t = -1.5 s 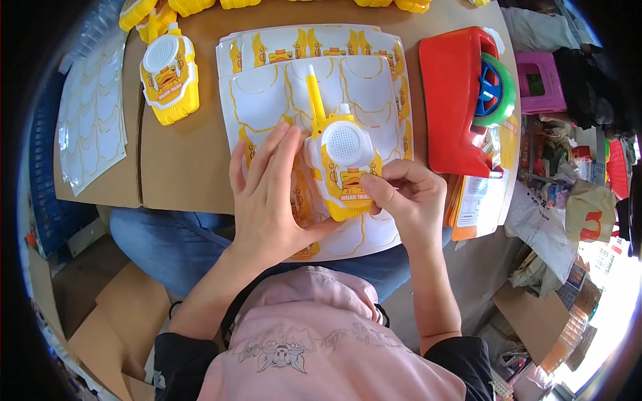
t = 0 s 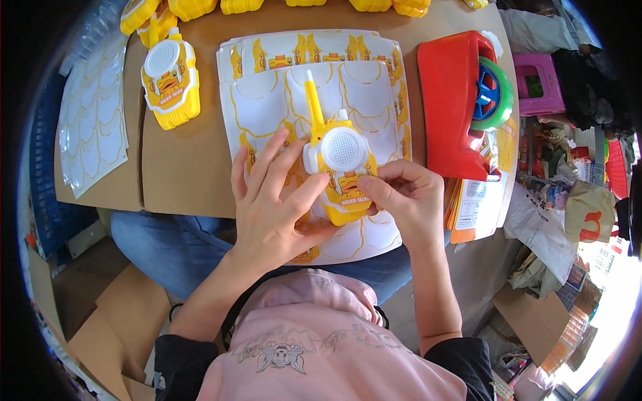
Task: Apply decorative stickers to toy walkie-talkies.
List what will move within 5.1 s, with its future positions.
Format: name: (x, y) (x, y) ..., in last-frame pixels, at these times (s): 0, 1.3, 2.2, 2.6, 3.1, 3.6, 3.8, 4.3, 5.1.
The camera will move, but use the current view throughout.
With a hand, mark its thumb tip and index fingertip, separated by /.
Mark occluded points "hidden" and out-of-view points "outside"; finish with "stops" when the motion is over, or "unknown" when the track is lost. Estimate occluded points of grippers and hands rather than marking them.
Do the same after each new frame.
left hand: (333, 220)/(327, 175) (332, 219)/(324, 170) (329, 221)/(328, 171) (326, 222)/(341, 180) (331, 222)/(340, 178) (333, 222)/(344, 177) (333, 222)/(344, 177) (330, 221)/(339, 176) (327, 215)/(336, 172)

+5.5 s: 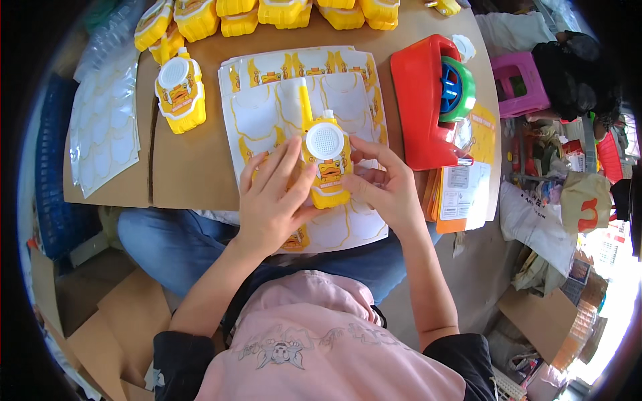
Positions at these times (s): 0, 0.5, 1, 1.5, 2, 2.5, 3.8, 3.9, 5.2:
yellow toy walkie-talkie: (327, 161) (324, 154) (236, 92) (216, 89) (212, 95) stops
yellow toy walkie-talkie: (181, 92) (181, 92) (182, 92) (174, 106) (168, 111) stops
yellow toy walkie-talkie: hidden outside outside outside outside outside hidden hidden (114, 148)
yellow toy walkie-talkie: hidden outside outside outside outside outside outside outside (142, 169)
yellow toy walkie-talkie: hidden (452, 1) (452, 1) (452, 1) (452, 1) (438, 8) (564, 38) (562, 35) (345, 60)
yellow toy walkie-talkie: hidden outside outside outside outside outside (522, 45) (519, 44) (401, 93)
yellow toy walkie-talkie: (462, 48) (462, 48) (462, 48) (462, 48) (462, 48) (462, 48) (462, 48) (462, 48) (450, 58)
yellow cartoon sticker: (329, 172) (326, 167) (240, 101) (220, 97) (212, 100) stops
left hand: (318, 205)/(313, 165) (312, 212)/(316, 189) (200, 125)/(172, 83) (192, 146)/(176, 107) (148, 101)/(143, 63) outside unknown
right hand: (346, 179)/(350, 142) (329, 182)/(350, 143) (243, 102)/(267, 66) (217, 98)/(247, 55) (457, 18)/outside (432, 20)/outside (548, 44)/(541, 33) (552, 44)/(544, 32) (453, 59)/(447, 27)

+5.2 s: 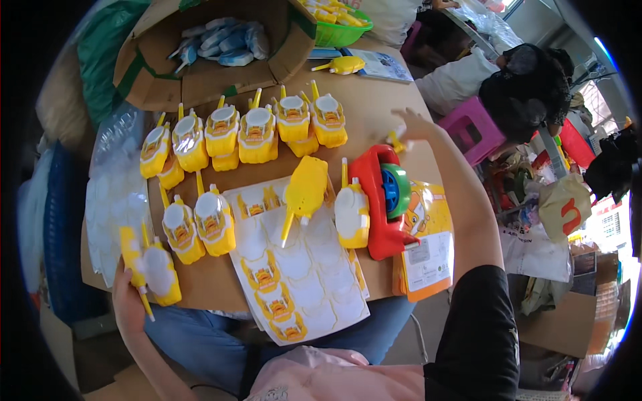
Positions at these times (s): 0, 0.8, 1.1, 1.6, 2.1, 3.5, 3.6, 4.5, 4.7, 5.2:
yellow toy walkie-talkie: (215, 222) (215, 222) (215, 222) (215, 222) (215, 222) (215, 222) (215, 222) (207, 208) (232, 215) (391, 108)
yellow toy walkie-talkie: (183, 232) (183, 232) (183, 232) (183, 232) (183, 232) (183, 232) (183, 232) (193, 216) (245, 254) (391, 125)
yellow toy walkie-talkie: (399, 138) (345, 65) (338, 62) (361, 73) (341, 245) (317, 248) (308, 251) (309, 261) stops
yellow toy walkie-talkie: (346, 65) hidden hidden (362, 61) (328, 269) (295, 260) (286, 265) hidden hidden (287, 255)
yellow cartoon sticker: (215, 227) (215, 227) (215, 227) (215, 227) (215, 227) (215, 227) (215, 227) (229, 228) (233, 228) hidden
yellow toy walkie-talkie: (154, 150) (154, 150) (154, 150) (154, 150) (158, 148) (169, 137) stops
left hand: (123, 270)/(129, 253) (91, 290)/(83, 277) (88, 301)/(82, 291) (91, 271)/(85, 256) (153, 140)/(159, 143) (128, 192)/(123, 174) (103, 236)/(96, 224) (157, 197)/(182, 177) (183, 194)/(217, 178) (164, 289)/(118, 253)
right hand: (401, 140)/(391, 110) (344, 65)/(346, 52) (330, 63)/(341, 58) (363, 82)/(367, 55) (326, 275)/(335, 209) (306, 267)/(318, 229) (279, 267)/(285, 224) (209, 239)/(197, 184) (227, 234)/(252, 154) (387, 102)/(383, 109)

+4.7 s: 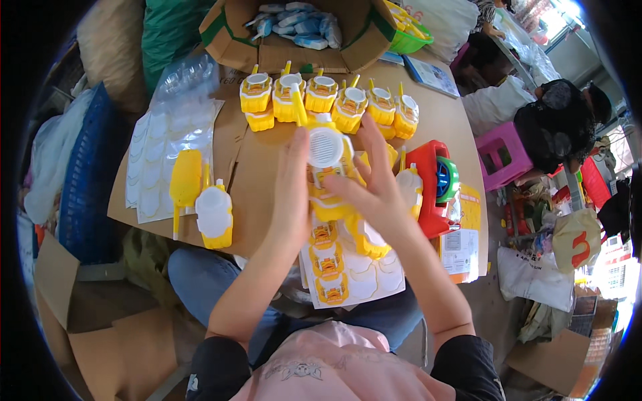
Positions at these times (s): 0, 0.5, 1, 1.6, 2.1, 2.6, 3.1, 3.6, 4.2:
yellow toy walkie-talkie: (329, 165) (446, 118) (428, 117) (440, 136) stops
yellow toy walkie-talkie: (326, 206) (442, 133) (422, 129) (424, 125) stops
yellow toy walkie-talkie: (186, 177) (186, 177) (221, 147) (229, 148) stops
yellow toy walkie-talkie: (214, 216) (215, 214) (253, 182) (269, 186) stops
yellow toy walkie-talkie: (373, 237) (373, 237) (373, 237) (373, 237) (343, 232) (373, 218) (382, 220) stops
yellow toy walkie-talkie: hidden (355, 218) (355, 218) (355, 218) (313, 221) (276, 223) (281, 244) (284, 244) (287, 233)
mostly used sticker sheet: (351, 257) (351, 257) (351, 257) (351, 257) (351, 257) (351, 257) (351, 257) (353, 237) (359, 210)
left hand: (294, 133)/(315, 133) (214, 233)/(176, 184) (255, 205)/(229, 167) (321, 245)/(321, 232) (324, 247)/(302, 203) (241, 212)/(253, 214) (245, 235)/(252, 233) (270, 266)/(252, 240) (298, 232)/(333, 232)
right hand: (331, 177)/(361, 119) (444, 112)/(438, 117) (429, 111)/(425, 120) (364, 251)/(395, 194) (333, 267)/(344, 211) (371, 245)/(366, 209) (353, 227)/(370, 193) (342, 285)/(337, 247) (391, 256)/(387, 238)

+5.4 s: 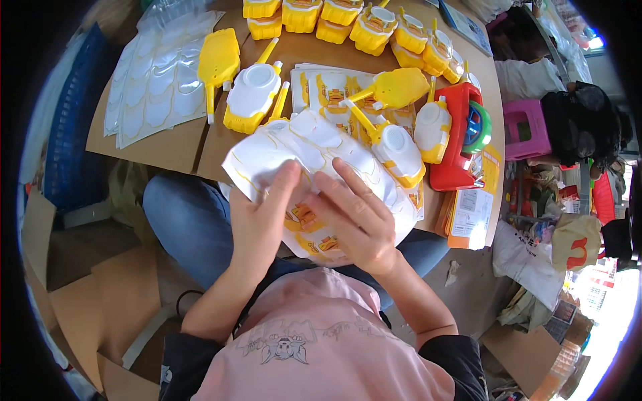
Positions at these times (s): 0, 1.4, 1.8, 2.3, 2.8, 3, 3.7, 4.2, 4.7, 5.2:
yellow toy walkie-talkie: (398, 153) (398, 153) (398, 153) (398, 153) (398, 153) (398, 153) (398, 153) (398, 153) (386, 153) (354, 172)
mostly used sticker sheet: (316, 180) (316, 166) (313, 168) (289, 160) (295, 153) (282, 153) (285, 144) (201, 114) (145, 117) (140, 115)
yellow cartoon sticker: (303, 216) (339, 202) (372, 152) (418, 169) (399, 143) (390, 133) (475, 124) (538, 124) (525, 134) (516, 142)
yellow cartoon sticker: (323, 244) (332, 232) (319, 222) (328, 236) (317, 206) (332, 216) (316, 233) (450, 116) (420, 95) (417, 154)
left hand: (293, 168)/(287, 149) (314, 228)/(320, 203) (306, 206)/(307, 181) (313, 220)/(315, 196) (283, 177)/(286, 158) (290, 186)/(289, 162) (272, 167)/(273, 152) (160, 149)/(150, 131) (116, 122)/(82, 119) (323, 212)/(312, 186)
right hand: (326, 217)/(316, 195) (342, 199)/(349, 192) (318, 240)/(373, 167) (344, 217)/(369, 189) (332, 237)/(347, 191) (336, 217)/(358, 174) (312, 245)/(315, 211) (396, 208)/(515, 141) (378, 170)/(412, 111) (403, 180)/(501, 155)

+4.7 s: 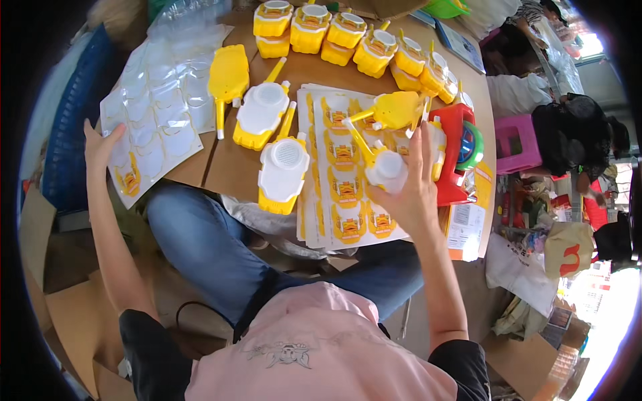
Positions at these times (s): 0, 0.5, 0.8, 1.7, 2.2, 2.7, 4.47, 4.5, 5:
yellow toy walkie-talkie: (386, 171) (357, 189) (358, 189) (357, 193) stops
yellow cartoon sticker: (515, 152) (506, 159) (444, 154) (432, 160) (431, 162) (430, 162) (424, 162) stops
yellow cartoon sticker: (417, 115) (414, 171) (372, 204) (363, 204) stops
left hand: (119, 128)/(85, 120) (328, 226)/(318, 202) (355, 241)/(332, 195) (362, 235)/(314, 168) (366, 234)/(328, 178) (362, 238)/(336, 190) (363, 237)/(335, 201) stops
right hand: (377, 187)/(411, 131) (403, 196)/(492, 171) (389, 198)/(444, 168) (378, 198)/(434, 174) stops

